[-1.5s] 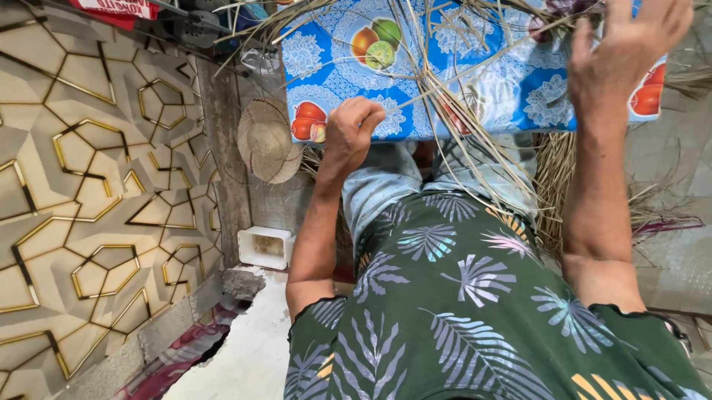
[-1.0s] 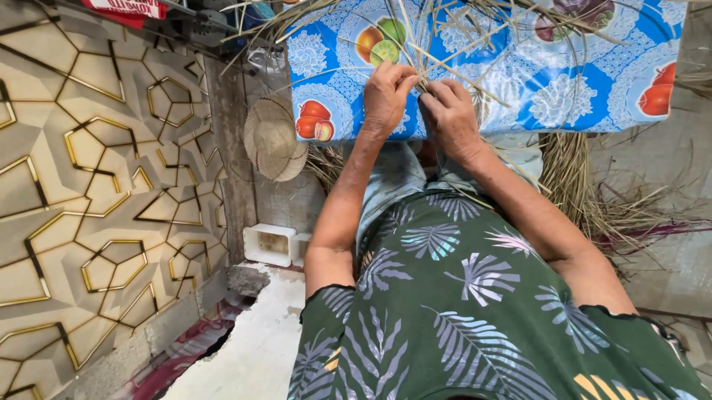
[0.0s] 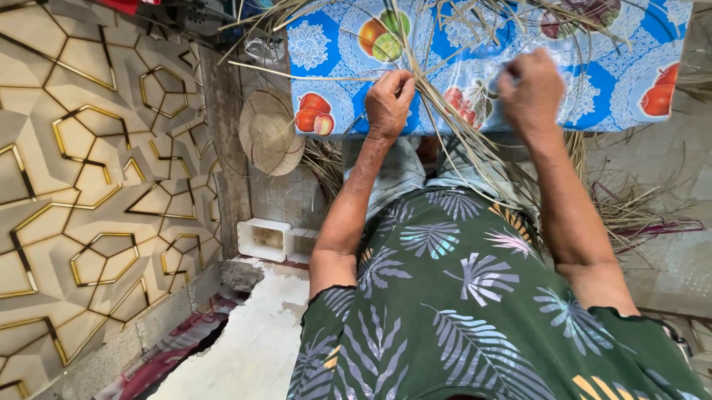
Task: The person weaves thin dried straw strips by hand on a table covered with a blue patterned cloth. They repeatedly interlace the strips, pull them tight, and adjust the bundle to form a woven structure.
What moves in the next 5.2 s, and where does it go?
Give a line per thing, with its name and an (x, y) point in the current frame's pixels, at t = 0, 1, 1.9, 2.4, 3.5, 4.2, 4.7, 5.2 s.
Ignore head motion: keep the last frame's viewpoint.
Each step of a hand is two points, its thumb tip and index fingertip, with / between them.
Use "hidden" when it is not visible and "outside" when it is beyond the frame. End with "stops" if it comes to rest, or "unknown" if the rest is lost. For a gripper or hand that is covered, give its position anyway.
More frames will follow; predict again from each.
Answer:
woven straw bundle: (421, 82) (412, 76) (408, 73) (411, 77) (408, 73) (409, 73) (409, 73) (413, 77)
right hand: (507, 70)/(511, 75) (415, 69)/(413, 72) (407, 71)/(408, 75) (418, 75)/(413, 79) (413, 71)/(403, 68) (405, 65)/(415, 68) (409, 86)/(406, 84) (418, 83)/(421, 88)

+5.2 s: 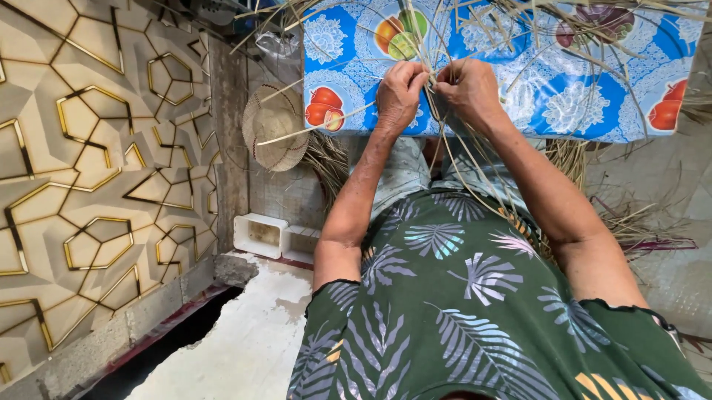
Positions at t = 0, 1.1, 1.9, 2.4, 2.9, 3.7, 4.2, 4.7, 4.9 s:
left hand: (425, 73)/(425, 77) (423, 71)/(423, 75) (426, 71)/(421, 77) (429, 71)/(421, 79) (431, 72)/(422, 76) (426, 77)/(425, 73) (426, 78)/(423, 72) (427, 60)/(409, 82) (423, 55)/(410, 75)
right hand: (435, 84)/(437, 89) (437, 73)/(428, 77) (429, 61)/(428, 65) (430, 86)/(433, 90) unknown

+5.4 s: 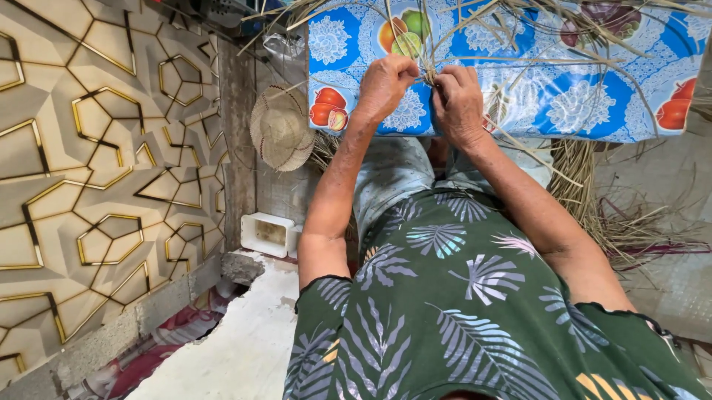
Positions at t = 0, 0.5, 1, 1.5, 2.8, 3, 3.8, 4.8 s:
woven straw bundle: (429, 78) (430, 77) (437, 78) (434, 85) (464, 90) (461, 95) (443, 76) (432, 75)
left hand: (414, 79)/(415, 77) (423, 71)/(415, 70) (429, 80)/(427, 73) (457, 90)/(444, 77) (439, 134)/(423, 143) (455, 127)/(443, 100) (376, 26)/(347, 17) (440, 65)/(430, 66)
right hand: (438, 85)/(437, 82) (438, 85)/(437, 83) (437, 93)/(443, 75) (445, 98)/(449, 94) (457, 92)/(452, 104) (454, 103)/(448, 116) (450, 88)/(453, 84) (492, 133)/(502, 133)

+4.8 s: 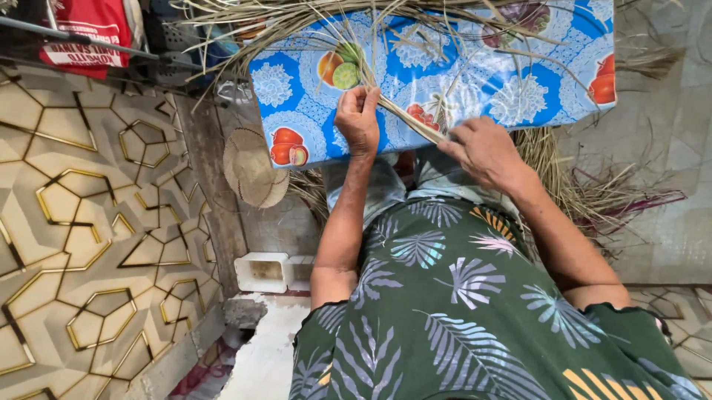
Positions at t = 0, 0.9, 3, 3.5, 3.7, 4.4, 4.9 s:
woven straw bundle: (376, 97) (353, 77) (381, 101) stops
single dried straw strip: hidden hidden hidden (494, 26) (489, 42) (467, 124) (385, 104)
left hand: (379, 88)/(370, 91) (374, 93)/(367, 91) (405, 46)/(383, 11) (405, 46)/(381, 13) (406, 47)/(383, 17) (388, 116)/(388, 120) (211, 149)/(216, 145)
right hand: (441, 142)/(451, 139) (319, 71)/(323, 20) unknown

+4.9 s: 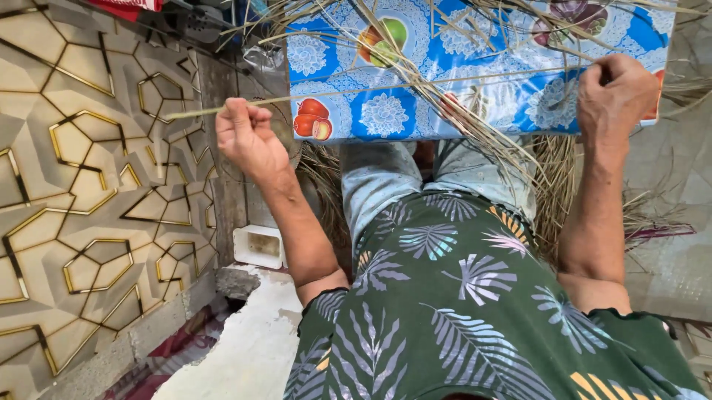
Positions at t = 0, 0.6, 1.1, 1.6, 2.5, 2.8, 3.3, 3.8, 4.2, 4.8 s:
single dried straw strip: (428, 81) (445, 112) (408, 125) (414, 125) (456, 129) (457, 135) (350, 136) (434, 106) (402, 80) (441, 131)
left hand: (245, 100)/(249, 98) (442, 96)/(445, 104) (359, 46)/(358, 56) (318, 22)/(304, 52) (458, 134)/(454, 128) (453, 141)/(450, 141) (411, 137)/(412, 145) (395, 124)/(390, 134) (226, 116)/(225, 117) (433, 137)/(437, 134)
right hand: (602, 64)/(589, 69) (439, 130)/(440, 133) (469, 183)/(471, 181) (532, 218)/(528, 214) (466, 132)/(463, 130) (466, 131)/(464, 131) (525, 92)/(521, 65) (484, 94)/(474, 97) (572, 54)/(565, 60) (462, 125)/(455, 119)

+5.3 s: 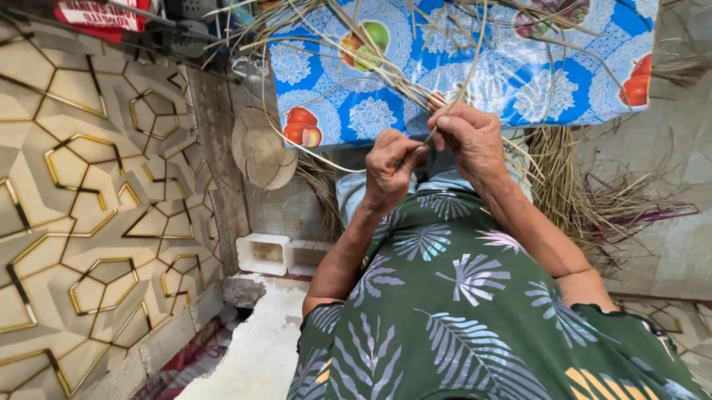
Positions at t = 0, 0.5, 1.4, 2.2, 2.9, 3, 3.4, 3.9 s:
single dried straw strip: (427, 140) (440, 143) (380, 144) (428, 132) (509, 115) (536, 113) (379, 150) (369, 122)
left hand: (424, 148)/(425, 151) (394, 200)/(393, 194) (351, 185)/(346, 193) (397, 127)/(398, 132) (225, 117)/(234, 122) (221, 117)/(201, 107) (385, 150)/(434, 122) (261, 49)/(258, 40)
right hand: (438, 119)/(434, 125) (511, 73)/(508, 74) outside (425, 136)/(425, 137) (575, 122)/(570, 123) (547, 121)/(553, 117) (412, 158)/(411, 164) (483, 207)/(474, 204)

